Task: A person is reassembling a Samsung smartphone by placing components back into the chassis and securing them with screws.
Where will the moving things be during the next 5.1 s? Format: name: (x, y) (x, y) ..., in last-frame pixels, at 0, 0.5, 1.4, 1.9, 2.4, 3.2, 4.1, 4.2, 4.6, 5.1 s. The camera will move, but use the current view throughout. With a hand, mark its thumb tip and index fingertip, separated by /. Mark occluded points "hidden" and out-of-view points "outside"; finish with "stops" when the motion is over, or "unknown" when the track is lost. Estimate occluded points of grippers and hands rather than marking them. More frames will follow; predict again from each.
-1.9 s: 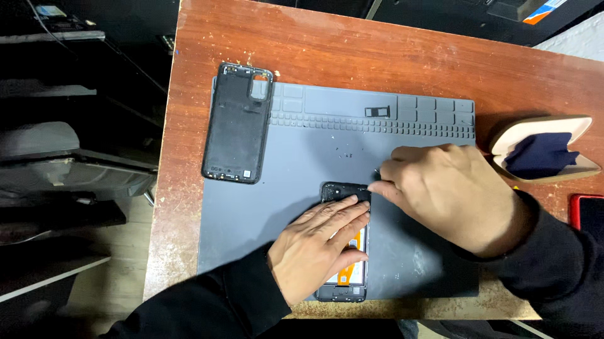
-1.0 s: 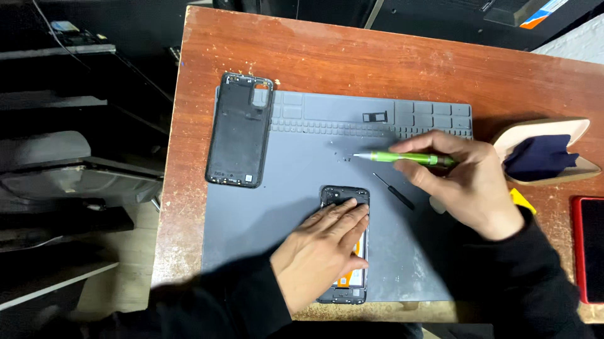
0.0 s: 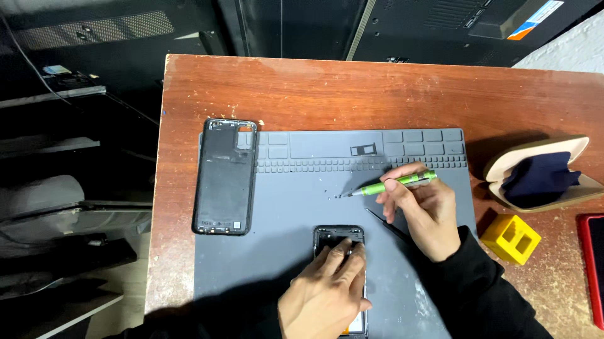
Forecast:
green precision screwdriver: (394, 184) (393, 183) (393, 184) (392, 183) (392, 183) (392, 193) (398, 202) stops
tiny screw: (340, 197) (340, 197) (342, 202) (343, 202) (343, 202) (348, 218) (356, 228) stops
left hand: (367, 308)/(360, 259) (365, 307)/(358, 263) (337, 204)/(330, 196) (337, 205)/(333, 208) (338, 208)/(335, 205) (332, 209)/(329, 207) (342, 216)/(337, 220) stops
right hand: (389, 182)/(383, 182) (389, 181)/(384, 181) (390, 181)/(383, 183) (390, 177)/(383, 180) (389, 179)/(382, 182) (388, 185)/(385, 191) (387, 197)/(386, 205) (385, 199)/(385, 207) stops

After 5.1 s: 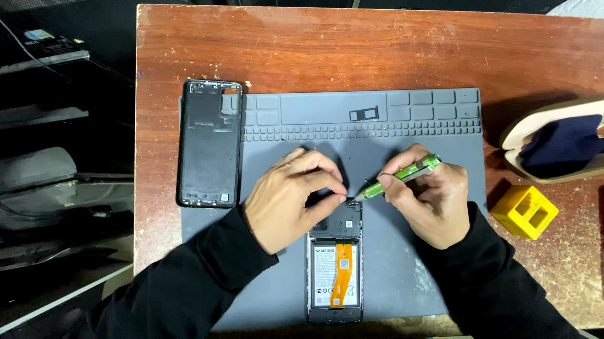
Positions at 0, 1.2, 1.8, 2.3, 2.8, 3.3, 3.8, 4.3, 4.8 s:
green precision screwdriver: (398, 177) (398, 180) (398, 183) (399, 182) (397, 179) (397, 186) (394, 197) (390, 210) (360, 207)
left hand: (340, 191)/(335, 196) (339, 196)/(333, 209) (339, 201)/(335, 207) (339, 201)/(336, 207) (339, 201)/(334, 207) (339, 200)/(336, 207) (343, 193)/(350, 192) (357, 212)/(364, 204) (337, 186)/(348, 189)
right hand: (381, 171)/(382, 179) (379, 175)/(382, 179) (378, 178)/(381, 184) (382, 174)/(384, 181) (378, 175)/(381, 178) (377, 180)/(382, 175) (358, 192)/(375, 203) (362, 222)/(371, 180) (354, 217)/(384, 211)

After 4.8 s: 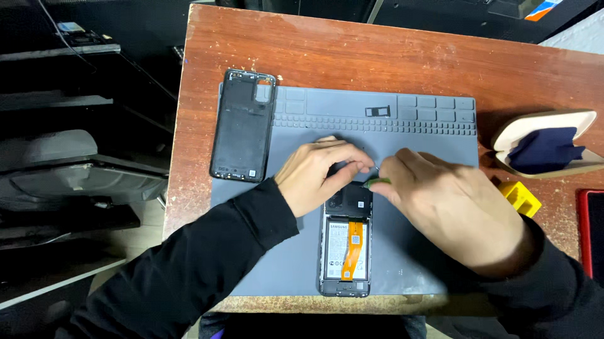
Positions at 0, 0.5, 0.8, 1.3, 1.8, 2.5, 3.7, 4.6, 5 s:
green precision screwdriver: (379, 183) (375, 184) (381, 183) (373, 183) (370, 183) (383, 182) (413, 146) (398, 158) (392, 162)
tiny screw: hidden hidden hidden hidden hidden hidden (355, 164) (356, 176) (353, 184)
left hand: (362, 163)/(370, 166) (354, 165)/(364, 167) (352, 165)/(364, 168) (351, 167)/(364, 171) (352, 165)/(363, 175) (352, 167)/(363, 172) (335, 133)/(341, 133) (344, 147)/(347, 151) (350, 157)/(354, 163)
right hand: (374, 192)/(401, 185) (370, 185)/(412, 182) (377, 187)/(405, 179) (372, 191)/(400, 183) (365, 186)/(395, 174) (382, 190)/(387, 178) (411, 139)/(410, 140) (399, 146)/(398, 154) (389, 149)/(391, 162)

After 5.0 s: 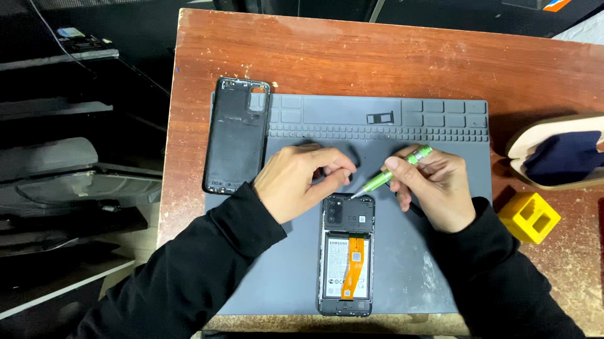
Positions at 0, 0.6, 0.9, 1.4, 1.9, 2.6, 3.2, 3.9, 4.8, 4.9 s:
green precision screwdriver: (393, 172) (391, 171) (391, 170) (395, 173) (391, 187) (370, 186) (361, 199) (365, 197) (367, 195) (371, 193)
left hand: (347, 171)/(351, 176) (346, 174)/(350, 178) (346, 175)/(350, 179) (346, 178)/(347, 182) (344, 181)/(350, 184) (355, 199)/(363, 195) (318, 175)/(354, 177) stops
right hand: (389, 159)/(391, 172) (389, 158)/(391, 169) (388, 156)/(390, 169) (382, 169)/(389, 174) (366, 190)/(378, 191) (349, 202)/(368, 165) (360, 199)/(391, 188) (363, 203)/(376, 180) (364, 204)/(373, 180) (365, 201)/(365, 188)

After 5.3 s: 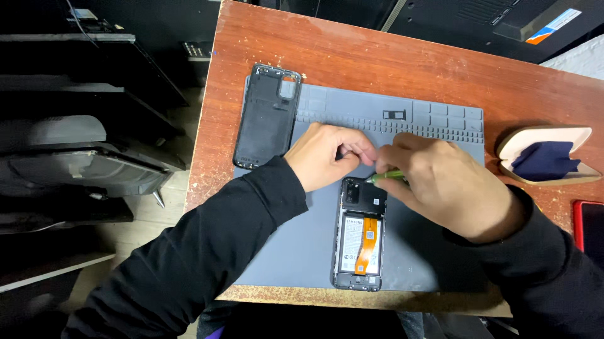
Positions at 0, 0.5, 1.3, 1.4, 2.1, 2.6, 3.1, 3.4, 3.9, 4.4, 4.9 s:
green precision screwdriver: (389, 175) (393, 175) (399, 173) (414, 160) (412, 153) (407, 152) (408, 161) (401, 171) (399, 173) stops
tiny screw: hidden hidden hidden hidden hidden (363, 145) (362, 161) (357, 176) stops
left hand: (346, 155)/(373, 162) (347, 153)/(373, 158) (344, 143)/(370, 144) (342, 140)/(369, 134) (349, 135)/(368, 130) (347, 135)/(366, 129) (346, 138)/(363, 134) (346, 154)/(362, 153) (346, 165)/(357, 169) stops
right hand: (388, 185)/(385, 170) (372, 177)/(397, 177) (380, 180)/(395, 175) (387, 176)/(398, 166) (400, 154)/(404, 142) (398, 156)/(397, 145) (402, 165)/(400, 155) (398, 177)/(394, 167) (392, 181)/(387, 172) stops

